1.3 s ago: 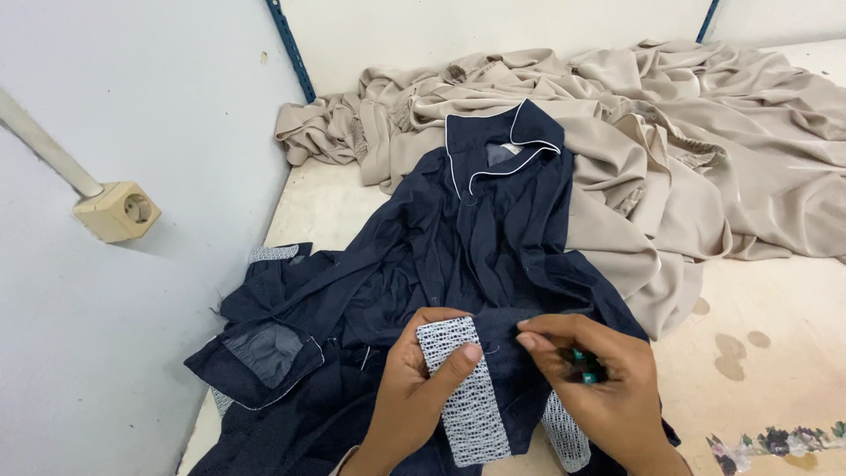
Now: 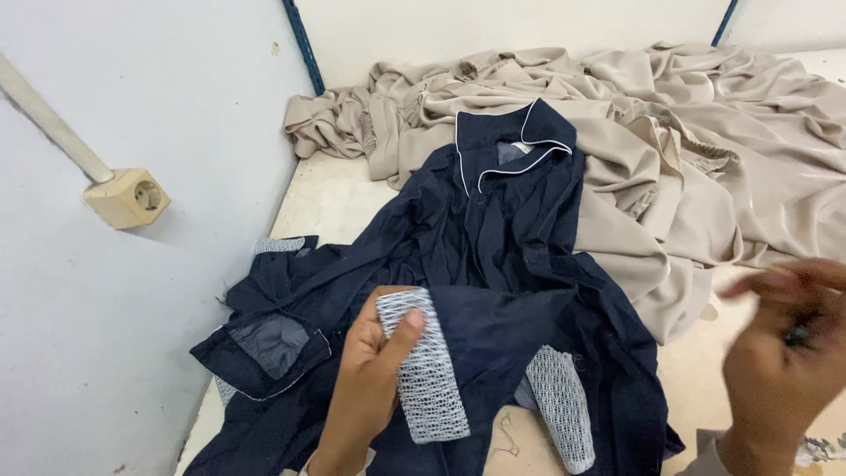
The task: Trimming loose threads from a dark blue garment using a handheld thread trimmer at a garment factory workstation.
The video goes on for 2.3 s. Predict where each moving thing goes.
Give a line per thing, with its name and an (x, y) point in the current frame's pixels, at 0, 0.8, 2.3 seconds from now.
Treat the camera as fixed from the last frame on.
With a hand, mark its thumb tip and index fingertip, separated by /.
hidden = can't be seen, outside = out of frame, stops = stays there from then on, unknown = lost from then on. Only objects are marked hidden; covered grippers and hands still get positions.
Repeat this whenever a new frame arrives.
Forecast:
green-handled thread trimmer: (798, 331) (558, 362) (569, 388)
left hand: (421, 315)/(426, 310) (485, 362)/(498, 357) (498, 396)/(487, 412)
right hand: (775, 271)/(772, 286) (533, 357)/(538, 358) (533, 429)/(538, 380)

